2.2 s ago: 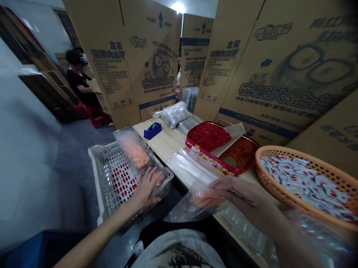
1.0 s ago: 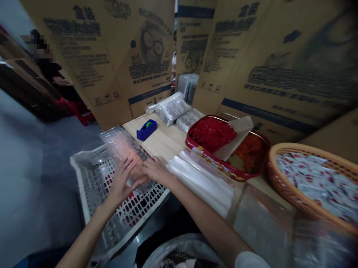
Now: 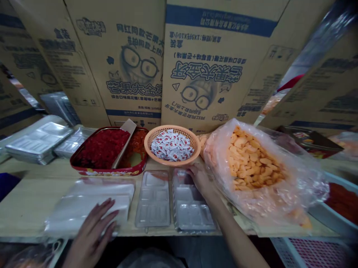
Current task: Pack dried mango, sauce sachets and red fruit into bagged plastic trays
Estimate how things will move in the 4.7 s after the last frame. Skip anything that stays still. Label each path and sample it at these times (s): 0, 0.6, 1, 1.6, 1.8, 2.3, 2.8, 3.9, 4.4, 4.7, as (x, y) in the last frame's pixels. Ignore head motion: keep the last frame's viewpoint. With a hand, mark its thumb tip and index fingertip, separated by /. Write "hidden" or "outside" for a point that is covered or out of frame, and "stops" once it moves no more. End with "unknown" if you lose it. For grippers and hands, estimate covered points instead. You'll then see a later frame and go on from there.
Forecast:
clear plastic compartment tray: (181, 199) (193, 200) (194, 203) (195, 206) (196, 217) (193, 208) (194, 210) (146, 204) (88, 208) (82, 207)
dried mango slice: hidden hidden hidden (230, 163) (204, 185) (182, 180) (178, 180) (138, 178) (75, 188) (67, 189)
dried mango slice: hidden hidden hidden hidden hidden hidden hidden (149, 176) (90, 180) (83, 181)
left hand: (112, 228)/(118, 214) (185, 197)/(176, 175) (187, 194)/(184, 181) (189, 194)/(186, 182) (191, 201)/(191, 187) (183, 200)/(183, 187) (179, 200)/(178, 187) (134, 202)/(138, 185) (75, 210)/(78, 195) (68, 210)/(70, 196)

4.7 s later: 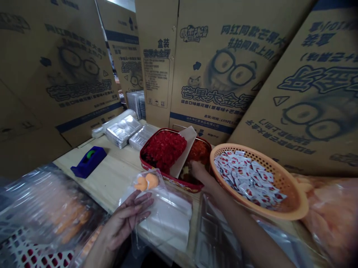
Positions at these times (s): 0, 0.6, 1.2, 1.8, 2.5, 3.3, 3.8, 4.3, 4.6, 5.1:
clear plastic compartment tray: (150, 208) (142, 202) (138, 201) (140, 189) (142, 186) (142, 182) (151, 178) (154, 176) (156, 176) (156, 175)
dried mango slice: (141, 184) (130, 182) (125, 181) (127, 172) (129, 167) (131, 165) (139, 163) (142, 161) stops
dried mango slice: (152, 180) (141, 178) (136, 177) (137, 168) (138, 164) (139, 161) (147, 160) (150, 158) stops
dark red and orange fruit pieces: hidden hidden hidden (163, 157) (146, 192) (145, 193) (155, 186) (157, 183) stops
orange-red fruit pieces: hidden hidden hidden hidden hidden hidden hidden (189, 170) (169, 179) (170, 180)
left hand: (142, 207)/(141, 190) (132, 204)/(131, 189) (128, 202)/(127, 188) (131, 188)/(131, 178) (132, 183)/(132, 173) (132, 180)/(134, 171) (143, 175)/(144, 167) (146, 172)/(148, 165) stops
right hand: (192, 168)/(188, 167) (153, 158)/(152, 160) (156, 162)/(154, 161) (159, 155)/(161, 154) (144, 188)/(147, 191) (183, 178)/(180, 169) (191, 174)/(185, 173) (189, 172)/(185, 172) (173, 173)/(168, 171) unknown

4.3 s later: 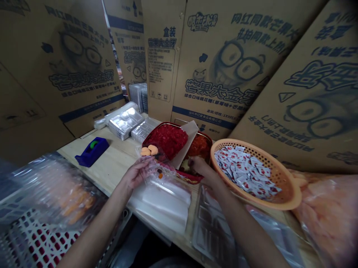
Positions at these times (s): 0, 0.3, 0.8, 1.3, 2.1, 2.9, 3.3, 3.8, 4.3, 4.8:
clear plastic compartment tray: (157, 167) (159, 167) (159, 166) (160, 165) (158, 167) (164, 167) (170, 171) (189, 182) (212, 195) (210, 192)
dried mango slice: (145, 152) (147, 152) (148, 152) (146, 152) (149, 153) (152, 154) (163, 154) (181, 159) (203, 169) (200, 167)
dried mango slice: (153, 150) (155, 149) (156, 150) (154, 150) (157, 150) (161, 151) (173, 152) (191, 160) (214, 171) (211, 167)
dark red and orange fruit pieces: (160, 173) (162, 173) (161, 172) (163, 171) hidden (168, 178) (178, 184) (194, 195) (216, 210) (214, 207)
orange-red fruit pieces: (190, 163) (171, 170) (173, 171) (174, 169) hidden (177, 174) (189, 181) (207, 193) (230, 210) (229, 207)
orange-red fruit pieces: hidden hidden hidden hidden (154, 172) (155, 176) (165, 177) (181, 197) (203, 209) (202, 207)
left hand: (150, 163)/(151, 156) (151, 162)/(153, 156) (150, 162)/(152, 155) (150, 161)/(152, 155) (155, 163)/(157, 157) (156, 166)/(160, 158) (166, 167)/(169, 160) (180, 173)/(184, 167) (199, 178)/(208, 179) (196, 173)/(205, 175)
right hand: (191, 165)/(187, 165) (175, 164)/(171, 162) unknown

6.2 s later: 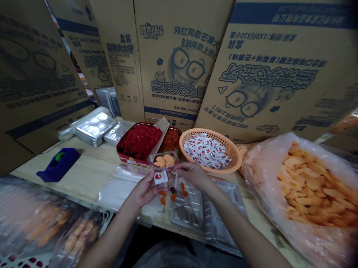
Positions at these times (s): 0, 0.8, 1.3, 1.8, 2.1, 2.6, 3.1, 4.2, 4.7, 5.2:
clear plastic compartment tray: (169, 181) (145, 190) (143, 193) (147, 197) (147, 198) (156, 197) (189, 195) (175, 193) (173, 195) (197, 157)
dried mango slice: (160, 162) (138, 170) (135, 174) (138, 176) (136, 178) (150, 173) (189, 169) (174, 167) (174, 171) (204, 143)
dried mango slice: (169, 160) (148, 168) (145, 171) (150, 171) (154, 172) (160, 172) (198, 173) (182, 170) (183, 173) (211, 149)
dark red and orange fruit pieces: (173, 193) (149, 204) (146, 208) (148, 212) (148, 213) (155, 215) (184, 207) (172, 211) (169, 211) hidden
orange-red fruit pieces: (183, 190) (161, 200) (158, 203) (159, 208) (159, 209) (167, 214) (196, 214) (182, 215) (180, 215) hidden
orange-red fruit pieces: (163, 197) (138, 211) (134, 214) (137, 216) (137, 218) (142, 217) (174, 201) (160, 208) (157, 206) hidden
white and red sauce sachet: (161, 177) (137, 187) (134, 190) (137, 193) (138, 195) (147, 192) (182, 182) (167, 184) (166, 186) (191, 146)
white and red sauce sachet: (175, 176) (153, 183) (149, 186) (152, 189) (151, 192) (164, 192) (197, 191) (182, 191) (181, 194) (202, 161)
clear plastic tray lid: (187, 206) (187, 206) (186, 201) (147, 198) (149, 199) (156, 197) (189, 195) (175, 193) (173, 195) (196, 157)
clear plastic bag: (123, 190) (123, 190) (123, 190) (123, 190) (123, 190) (123, 190) (132, 195) (143, 209) (139, 205) (148, 187)
left hand: (156, 168)/(165, 168) (132, 179)/(139, 176) (129, 183)/(136, 179) (130, 184)/(139, 184) (128, 183)/(140, 182) (146, 189)/(152, 177) (148, 181)/(150, 179) (156, 188)/(157, 180) (147, 178)/(148, 183) (149, 188)/(145, 181)
right hand: (176, 171)/(172, 171) (184, 175)/(184, 171) (188, 171)/(187, 172) (140, 163)/(143, 167) (133, 166)/(137, 166) (160, 181)/(157, 179) (196, 182)/(196, 179) (181, 181)/(180, 175) (180, 185)/(181, 179) (204, 154)/(204, 151)

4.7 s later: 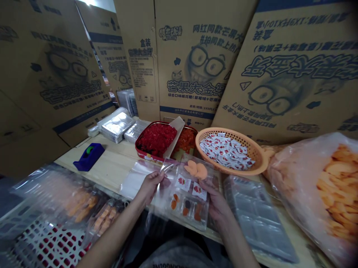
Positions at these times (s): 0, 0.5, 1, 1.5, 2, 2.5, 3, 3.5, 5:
clear plastic compartment tray: (190, 192) (216, 156) (194, 143) (195, 147) (193, 154) (189, 162) (189, 160) (184, 167) hidden
dried mango slice: (191, 168) (225, 141) (207, 131) (208, 135) (206, 139) (193, 144) (188, 140) (185, 147) hidden
dried mango slice: (201, 171) (233, 148) (215, 136) (216, 140) (214, 145) (202, 148) (199, 142) (196, 150) hidden
white and red sauce sachet: (183, 182) (210, 145) (191, 134) (191, 140) (191, 146) (182, 154) (180, 153) (176, 159) hidden
white and red sauce sachet: (199, 191) (222, 160) (202, 146) (202, 154) (204, 159) (196, 164) (196, 159) (193, 165) hidden
clear plastic tray lid: (190, 192) (216, 156) (195, 143) (196, 147) (193, 154) (189, 162) (189, 160) (184, 167) hidden
clear plastic bag: (161, 195) (168, 179) (172, 184) (170, 188) (164, 192) (175, 199) (171, 220) (172, 206) hidden
left hand: (166, 173)/(165, 178) (168, 182)/(163, 176) (173, 190)/(170, 184) (170, 183)/(166, 182) (166, 179)/(162, 178) (170, 178)/(169, 179) (176, 177)/(179, 175) (172, 171)/(175, 170) (121, 248)/(121, 205)
right hand: (198, 182)/(198, 177) (225, 153)/(224, 150) (207, 139)/(205, 136) (206, 149)/(207, 144) (205, 154)/(207, 150) (198, 159)/(198, 154) (196, 152)/(193, 150) (199, 145)/(197, 141) unknown

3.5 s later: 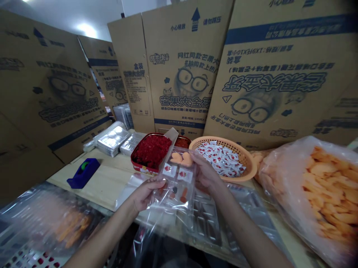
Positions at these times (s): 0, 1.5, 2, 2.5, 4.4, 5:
clear plastic compartment tray: (177, 177) hidden outside (78, 250) hidden hidden
clear plastic tray lid: (177, 177) hidden outside (78, 249) hidden hidden
clear plastic bag: (167, 220) hidden outside (77, 255) hidden hidden
clear plastic compartment tray: (255, 220) hidden hidden hidden hidden (295, 238)
left hand: (166, 183)/(168, 181) (113, 267)/(115, 220) (75, 249)/(81, 241) (67, 232)/(73, 226) (232, 259)/(246, 247) (249, 229)/(227, 193)

